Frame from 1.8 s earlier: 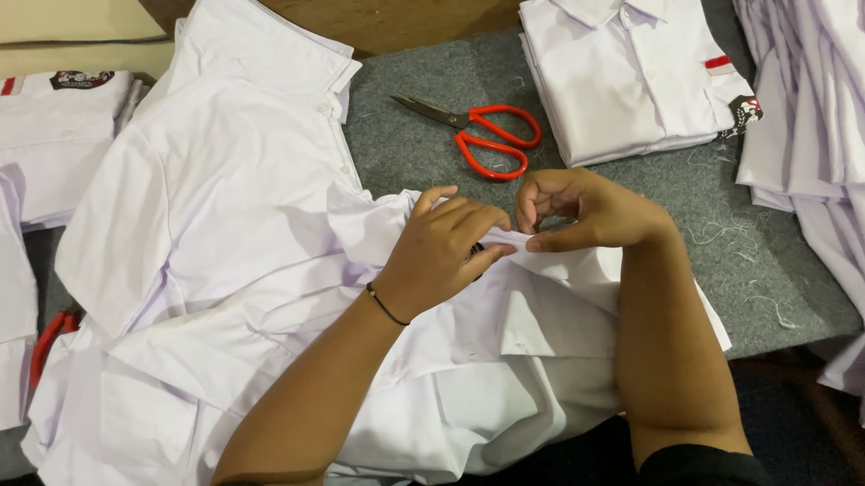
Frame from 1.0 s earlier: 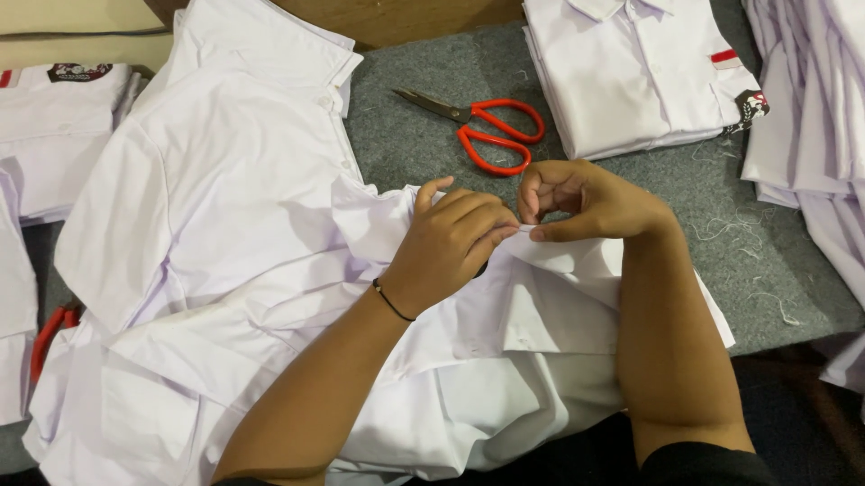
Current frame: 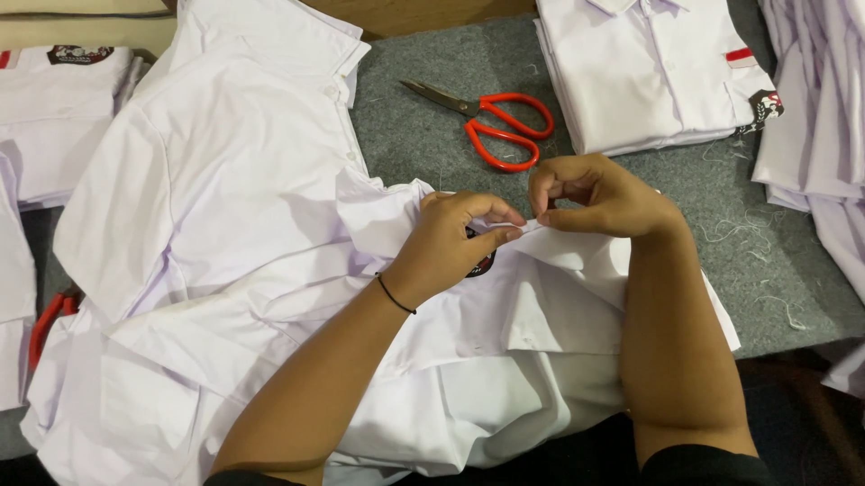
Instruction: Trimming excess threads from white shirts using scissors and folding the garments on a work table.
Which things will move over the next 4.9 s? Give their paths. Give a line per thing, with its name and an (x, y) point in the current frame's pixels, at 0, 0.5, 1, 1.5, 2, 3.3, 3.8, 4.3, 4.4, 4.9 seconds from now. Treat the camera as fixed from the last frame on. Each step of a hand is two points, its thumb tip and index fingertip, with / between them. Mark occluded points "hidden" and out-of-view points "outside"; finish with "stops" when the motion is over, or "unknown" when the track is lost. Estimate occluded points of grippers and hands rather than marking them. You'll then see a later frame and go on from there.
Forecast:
white short-sleeved shirt with crest: (478, 331) (479, 331) (479, 331) (477, 331) (479, 329) (480, 334) (483, 337) (499, 349) (506, 354) (512, 350)
left hand: (518, 234)/(519, 221) (512, 223)/(521, 215) (508, 220)/(507, 210) (507, 226)/(508, 212) (521, 264)/(525, 248) (490, 256)/(539, 275) (515, 250)/(553, 285) (453, 256)/(470, 237) (410, 280)/(415, 225) (394, 290)/(432, 256)
right hand: (538, 221)/(535, 211) (539, 236)/(531, 224) (527, 239)/(542, 228) (552, 140)/(550, 151) (574, 252)/(570, 228) (715, 321)/(720, 324) (731, 335)/(727, 318) (822, 208)/(839, 214) (827, 195)/(850, 199) (831, 170)/(856, 167)

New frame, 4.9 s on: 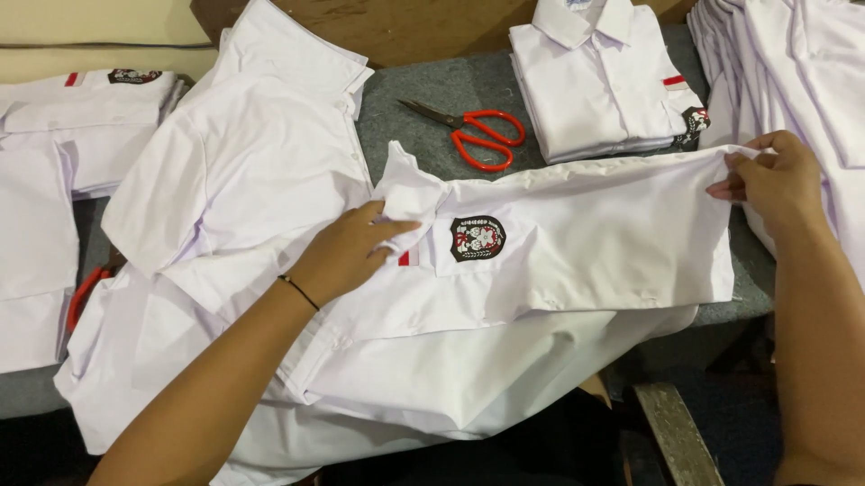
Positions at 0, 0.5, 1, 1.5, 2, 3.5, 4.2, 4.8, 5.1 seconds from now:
white short-sleeved shirt with crest: (484, 308) (473, 278) (478, 278) (477, 278) (476, 279) (432, 288) (440, 280) (433, 281) (428, 281)
left hand: (384, 251)/(416, 224) (368, 181)/(401, 150) (443, 196)/(440, 197) (412, 162)/(416, 176) (446, 166)/(447, 105) (147, 244)/(192, 211) (155, 220)/(173, 195) (208, 328)/(140, 295) (193, 385)/(180, 345)
right hand: (732, 156)/(749, 154) (654, 139)/(672, 113) (553, 206)/(557, 190) (552, 205)/(556, 191) (557, 204)/(560, 193) (696, 231)/(705, 207) (735, 169)/(759, 185) (688, 249)/(725, 215) (593, 318)/(599, 301)

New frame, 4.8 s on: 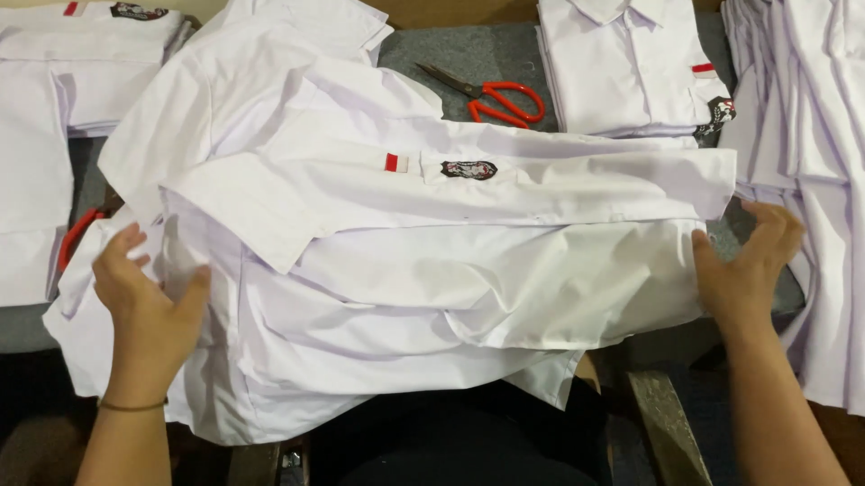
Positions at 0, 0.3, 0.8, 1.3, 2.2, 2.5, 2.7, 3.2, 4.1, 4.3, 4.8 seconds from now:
white short-sleeved shirt with crest: (439, 250) (435, 249) (442, 248) (444, 245) (448, 244) (450, 243) (451, 237) (452, 227) (449, 242) (450, 245) (449, 250)
left hand: (204, 275)/(134, 233) (184, 332)/(173, 290) (247, 366)/(316, 361) (269, 343)/(287, 339) (288, 330)/(282, 329) (246, 352)/(304, 346) (294, 337)/(310, 321) (244, 287)/(292, 286) (311, 318)/(273, 316) (278, 293)/(277, 296) (237, 233)/(235, 238)
right hand: (702, 240)/(746, 207) (599, 301)/(607, 284) (482, 397)/(482, 390) (477, 399)/(469, 385) (434, 380)/(438, 369) (476, 342)/(475, 342) (464, 351)/(463, 326) (480, 344)/(466, 315) (542, 357)/(537, 355) (564, 368)/(555, 361) (571, 420)/(562, 377)

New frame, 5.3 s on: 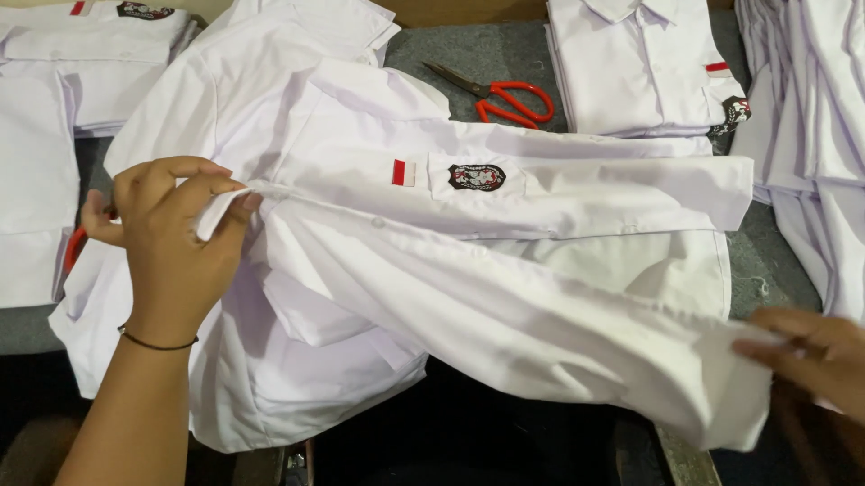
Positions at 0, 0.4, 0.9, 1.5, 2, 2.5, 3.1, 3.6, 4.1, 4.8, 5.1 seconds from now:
white short-sleeved shirt with crest: (457, 250) (458, 228) (457, 233) (451, 250) (451, 245) (452, 248) (449, 248) (447, 244) (443, 240) (420, 236) (406, 237)
red-handled scissors: (496, 97) (496, 97) (496, 97) (496, 97) (496, 97) (496, 97) (496, 97) (496, 97) (494, 98) (526, 47) (602, 35)
left hand: (252, 195)/(238, 199) (306, 256)/(299, 256) (350, 338)/(394, 351) (321, 411)/(328, 397) (340, 291)/(320, 231) (350, 305)/(325, 232) (335, 293)/(344, 253) (326, 220)/(325, 190) (328, 226)/(324, 222) (313, 236)/(312, 228) (329, 260)/(332, 271)
right hand: (747, 344)/(732, 322) (694, 212)/(701, 202) (683, 213)/(689, 205) (690, 209)/(697, 211) (719, 243)/(749, 227) (759, 293)/(779, 249) (684, 265)/(688, 237) (585, 247)/(581, 228) (526, 120)/(526, 113) (510, 72)/(535, 50) (571, 12)/(550, 34)

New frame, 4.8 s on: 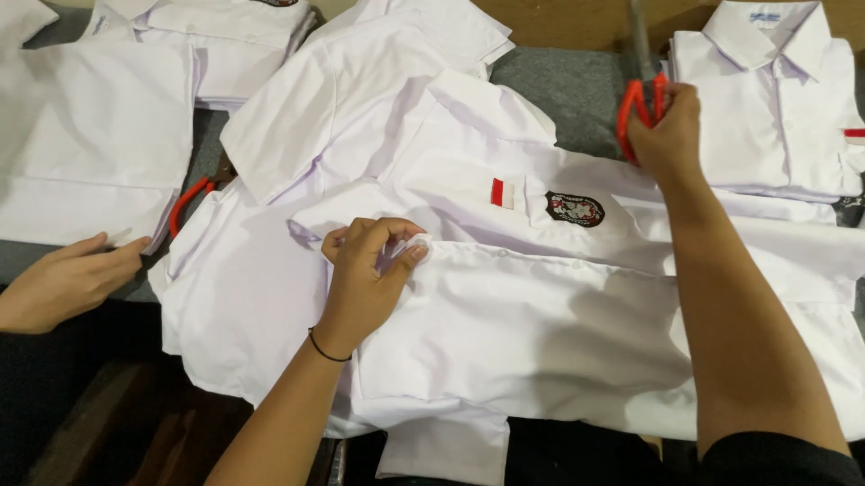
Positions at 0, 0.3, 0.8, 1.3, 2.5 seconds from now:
white short-sleeved shirt with crest: (534, 270) (535, 275) (570, 283) (582, 290) (570, 292)
red-handled scissors: (645, 84) (769, 95) (591, 385) (580, 411) (557, 408)
left hand: (424, 251)/(424, 242) (448, 282)/(454, 295) (489, 310)/(486, 298) (484, 314)/(485, 294) (475, 319)/(482, 356)
right hand: (631, 110)/(664, 91) (783, 74)/(731, 89) (597, 439)/(560, 392) (574, 454)/(544, 408) (541, 454)/(559, 405)

